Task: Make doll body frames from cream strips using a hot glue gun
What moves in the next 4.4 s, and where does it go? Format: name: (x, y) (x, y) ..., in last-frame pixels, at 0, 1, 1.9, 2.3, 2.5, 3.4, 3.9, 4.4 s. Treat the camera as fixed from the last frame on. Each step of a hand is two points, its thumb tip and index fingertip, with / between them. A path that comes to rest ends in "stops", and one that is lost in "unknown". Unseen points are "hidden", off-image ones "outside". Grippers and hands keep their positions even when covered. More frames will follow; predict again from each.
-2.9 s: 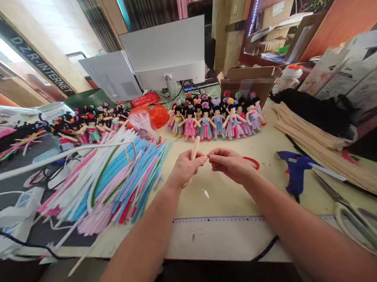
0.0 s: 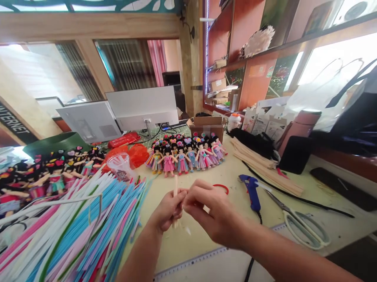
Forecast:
short folded cream pipe-cleaner strip: (176, 196) (181, 194) (191, 192) (186, 190) stops
left hand: (190, 192)/(188, 199) (185, 189)/(190, 191) (192, 195)/(195, 203) (190, 191)/(190, 200) (190, 192)/(187, 200) stops
right hand: (189, 205)/(191, 216) (204, 120)/(206, 120) (192, 195)/(191, 192) (186, 191)/(187, 190) (185, 189)/(185, 189) (296, 186)/(292, 187) (274, 175)/(271, 175) (270, 167)/(268, 163)

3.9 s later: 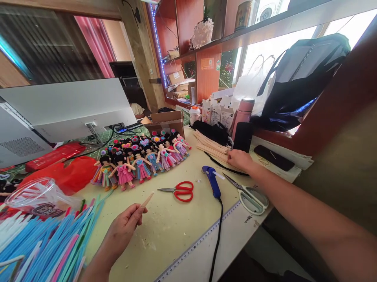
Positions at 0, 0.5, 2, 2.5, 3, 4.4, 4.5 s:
long cream pipe-cleaner strip: (221, 157) (223, 152) (165, 223) stops
left hand: (146, 207)/(147, 215) (146, 206)/(147, 214) (147, 201)/(153, 210) (148, 208)/(152, 215) (149, 209)/(151, 222) (134, 205)/(145, 209) (132, 205)/(143, 211)
right hand: (231, 161)/(229, 161) (226, 155)/(224, 152) (144, 198)/(147, 198) (150, 204)/(150, 200) (149, 211)/(149, 210) (150, 204)/(151, 202) (151, 202)/(151, 201)

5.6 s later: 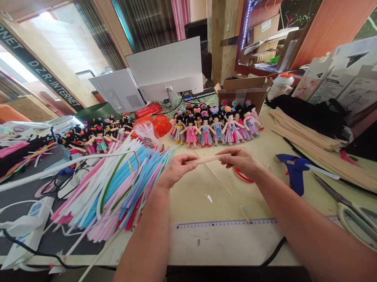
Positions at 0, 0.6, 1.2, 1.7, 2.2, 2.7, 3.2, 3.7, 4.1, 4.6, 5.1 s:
short folded cream pipe-cleaner strip: (207, 160) (208, 155) (207, 163) (210, 165) (211, 164) (211, 164) (211, 166) (213, 165) (212, 167) (209, 180) (215, 175)
left hand: (198, 166)/(199, 160) (197, 160)/(198, 155) (201, 164)/(199, 160) (209, 167)/(207, 176) (209, 165)/(210, 174) (210, 165)/(207, 174) (210, 168)/(210, 176) (211, 168)/(210, 176) (214, 169)/(210, 179) (218, 176)/(221, 178) (224, 176)/(223, 181)
right hand: (218, 159)/(216, 158) (220, 154)/(219, 157) (215, 161)/(213, 160) (209, 167)/(207, 165) (210, 167)/(207, 163) (211, 166)/(207, 164) (213, 167)/(209, 167) (214, 168)/(209, 167) (214, 170)/(211, 170) (217, 173)/(215, 174) (218, 175)/(215, 174)

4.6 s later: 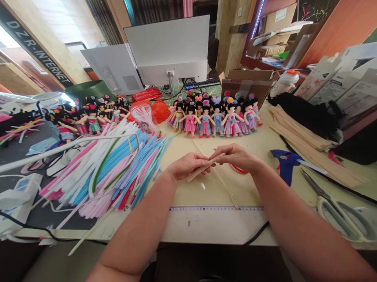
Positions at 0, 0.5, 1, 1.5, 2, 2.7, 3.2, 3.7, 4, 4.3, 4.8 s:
short folded cream pipe-cleaner strip: (204, 168) (210, 163) (211, 162) (212, 162) (212, 161) (212, 161) (205, 154) (198, 145) (211, 142) (210, 139) (204, 144)
left hand: (213, 164)/(216, 167) (219, 164)/(217, 170) (218, 164)/(216, 173) (218, 164)/(214, 173) (216, 164)/(213, 172) (215, 164)/(212, 172) (205, 157)/(205, 162) (202, 147)/(201, 153) (216, 146)/(212, 150) (219, 143)/(213, 146) (210, 145)/(206, 151)
right hand: (213, 161)/(210, 162) (214, 163)/(210, 162) (214, 163)/(210, 162) (215, 163)/(211, 163) (215, 162)/(211, 162) (215, 162)/(212, 162) (215, 153)/(215, 151) (248, 227)/(237, 214) outside (362, 137)/outside (346, 130)/outside

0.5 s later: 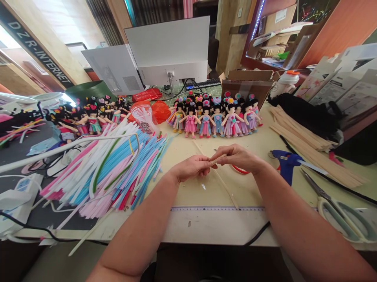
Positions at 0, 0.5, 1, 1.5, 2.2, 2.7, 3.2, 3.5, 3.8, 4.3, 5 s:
short folded cream pipe-cleaner strip: (211, 163) (212, 163) (212, 162) (212, 162) (212, 161) (205, 154) (198, 146) (211, 142) (210, 140) (204, 145) (206, 145)
left hand: (219, 165)/(218, 170) (219, 164)/(216, 173) (218, 165)/(214, 174) (216, 164)/(213, 172) (216, 165)/(213, 172) (206, 157)/(205, 163) (203, 148)/(201, 153) (217, 146)/(212, 151) (219, 144)/(213, 146) (211, 146)/(207, 151) (213, 147)/(207, 152)
right hand: (214, 163)/(210, 162) (214, 163)/(210, 162) (215, 164)/(211, 163) (215, 163)/(211, 163) (215, 163)/(212, 162) (215, 153)/(215, 151) (249, 227)/(238, 215) outside (362, 138)/outside (346, 130)/outside (358, 139)/outside

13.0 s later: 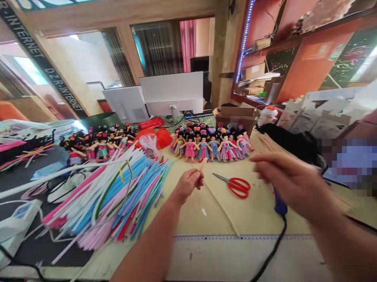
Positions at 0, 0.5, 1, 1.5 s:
short folded cream pipe-cleaner strip: (200, 170) (206, 175) (210, 176) (210, 175)
left hand: (203, 173)/(204, 177) (208, 178)/(208, 185) (213, 178)/(214, 187) (213, 178)/(213, 184)
right hand: (262, 166)/(255, 162) (204, 178)/(203, 176) (208, 179)/(214, 180) (208, 177)/(211, 179)

